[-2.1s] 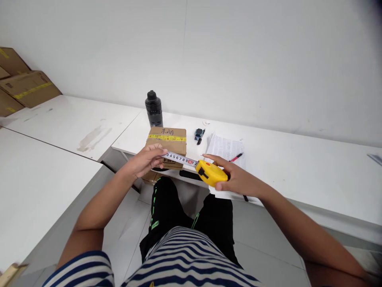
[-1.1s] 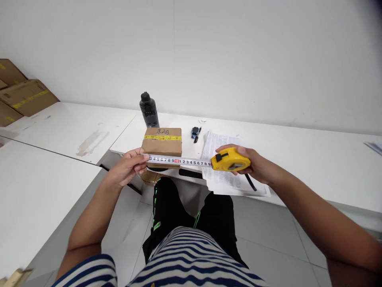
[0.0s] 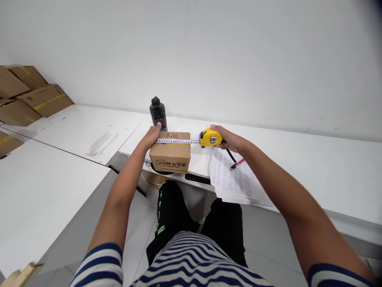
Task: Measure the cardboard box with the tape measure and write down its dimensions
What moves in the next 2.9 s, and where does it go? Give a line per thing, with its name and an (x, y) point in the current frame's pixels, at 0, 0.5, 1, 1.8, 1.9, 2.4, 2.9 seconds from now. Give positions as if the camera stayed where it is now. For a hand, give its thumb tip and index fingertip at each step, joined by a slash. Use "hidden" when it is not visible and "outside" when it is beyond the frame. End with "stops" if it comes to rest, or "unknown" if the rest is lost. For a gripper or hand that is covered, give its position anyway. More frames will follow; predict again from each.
yellow tape measure: (211, 138) (211, 139) (205, 139) (201, 140) stops
right hand: (210, 126)/(209, 139) (212, 126)/(210, 139) (206, 126)/(205, 138) (202, 126)/(200, 139) stops

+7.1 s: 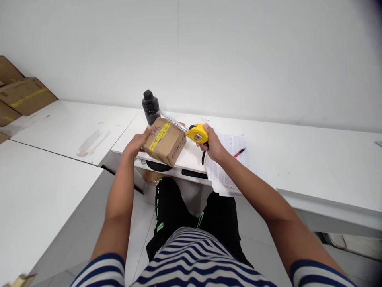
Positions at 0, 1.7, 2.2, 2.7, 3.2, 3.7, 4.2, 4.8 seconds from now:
yellow tape measure: (198, 134) (199, 142) (200, 140) (200, 142) (209, 145) (287, 158) (292, 159) (292, 159)
small cardboard box with yellow tape: (165, 141) (173, 145) (173, 144) (173, 144) (166, 142) (165, 136) (164, 133) (164, 133)
red pen: (239, 152) (239, 152) (239, 152) (239, 152) (239, 152) (239, 152) (245, 152) (282, 153)
stack of printed paper sheets: (229, 163) (229, 163) (229, 163) (229, 163) (229, 163) (229, 163) (237, 157) (228, 145)
left hand: (152, 125)/(154, 136) (157, 133)/(157, 128) (158, 133)/(158, 131) (158, 133)/(158, 131) (152, 136)/(150, 131) (153, 134)/(154, 127) (244, 187)/(244, 173) (242, 180)/(250, 169)

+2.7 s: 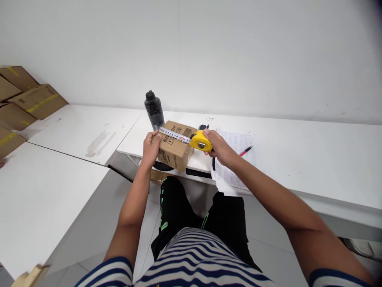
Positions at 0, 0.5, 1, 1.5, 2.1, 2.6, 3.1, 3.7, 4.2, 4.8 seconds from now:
yellow tape measure: (202, 142) (210, 144) (297, 158) (302, 158) stops
small cardboard box with yellow tape: (176, 145) (169, 143) (167, 137) (167, 133) stops
red pen: (245, 151) (245, 151) (245, 151) (253, 151) (305, 151) (305, 147) (303, 146) (308, 146) (312, 146) (318, 146)
stack of printed paper sheets: (233, 163) (233, 163) (233, 163) (242, 157) (232, 145) stops
left hand: (160, 134)/(160, 132) (155, 137)/(153, 132) (155, 135)/(156, 128) (249, 188)/(249, 174) (248, 181)/(256, 170) (249, 182)/(259, 171) stops
right hand: (204, 128)/(201, 137) (222, 137)/(217, 132) (283, 157)/(322, 151) (255, 148)/(245, 142) (263, 145)/(255, 153) (259, 147)/(258, 156) (259, 147)/(256, 156) (261, 147)/(258, 156) (262, 148)/(259, 157) (262, 148)/(261, 157)

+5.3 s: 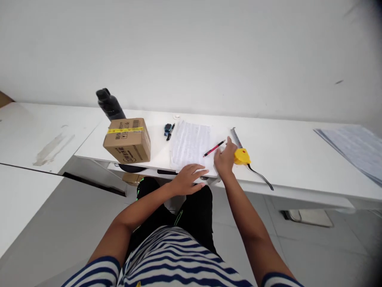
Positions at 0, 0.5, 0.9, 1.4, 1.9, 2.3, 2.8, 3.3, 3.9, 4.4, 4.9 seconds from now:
yellow tape measure: (242, 157) (206, 150) (160, 141) (144, 142) (154, 141) (152, 139) (150, 135) (142, 159) (150, 161) (164, 153) (169, 146)
small cardboard box with yellow tape: (127, 140) (128, 144) (140, 148) (141, 150) (144, 149) (144, 148) (147, 150) (145, 155) (152, 156) (149, 156) (142, 153)
left hand: (201, 184)/(207, 172) (110, 143)/(104, 136) (120, 143)/(118, 134) (119, 146)/(117, 134) (120, 145)/(121, 135) (121, 145)/(122, 134) (135, 161)/(119, 146) (114, 137)/(127, 133) (128, 145)/(133, 136) (122, 147)/(119, 134) (114, 146)/(129, 140)

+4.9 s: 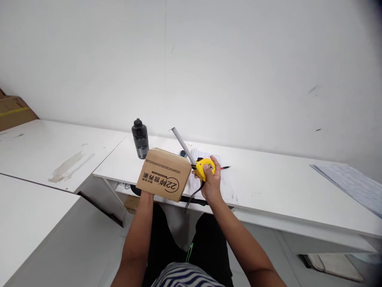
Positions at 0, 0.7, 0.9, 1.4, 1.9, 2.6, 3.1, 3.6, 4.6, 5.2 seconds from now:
yellow tape measure: (204, 168) (199, 171) (199, 168) (182, 163) (176, 175) (179, 181) (179, 197) (194, 195) (179, 181) (168, 170)
small cardboard box with yellow tape: (164, 174) (170, 181) (175, 182) (160, 177) (160, 178) (166, 177) (174, 182) stops
left hand: (146, 164)/(156, 160) (144, 172)/(156, 157) (157, 190)/(157, 160) (142, 166)/(141, 160) (144, 167)/(147, 160) (149, 167)/(153, 161) (156, 169)/(162, 163) (160, 168)/(166, 162) stops
right hand: (205, 165)/(210, 158) (206, 164)/(201, 160) (205, 163)/(202, 159) (179, 169)/(190, 147) (176, 179)/(183, 160) (182, 186)/(188, 167) (188, 197)/(198, 181) (192, 196)/(197, 180) (194, 198)/(187, 178) (177, 179)/(178, 163)

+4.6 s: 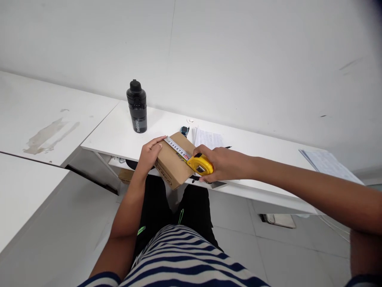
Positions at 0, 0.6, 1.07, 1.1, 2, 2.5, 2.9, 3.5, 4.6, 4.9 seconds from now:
yellow tape measure: (201, 165) (185, 151) (223, 172) (221, 171) (229, 145) (260, 158) (255, 153) stops
small cardboard box with yellow tape: (176, 160) (174, 162) (180, 157) (180, 157) (169, 144) (170, 138) stops
red pen: (227, 147) (227, 147) (227, 147) (227, 147) (227, 147) (227, 147) (225, 145) (247, 161) (244, 159) (244, 158)
left hand: (160, 145)/(166, 137) (160, 144)/(166, 137) (162, 142)/(166, 135) (162, 142)/(166, 135) (153, 144)/(148, 134) (161, 138)/(159, 129) (220, 184)/(223, 171) (210, 172)/(212, 167) stops
right hand: (201, 178)/(193, 156) (184, 158)/(184, 140) (213, 182)/(220, 167) (211, 182)/(218, 167) (213, 149)/(221, 137) (253, 153)/(256, 155) (233, 145)/(230, 140) (233, 152)/(228, 158) (228, 155)/(230, 163) (228, 155)/(231, 163)

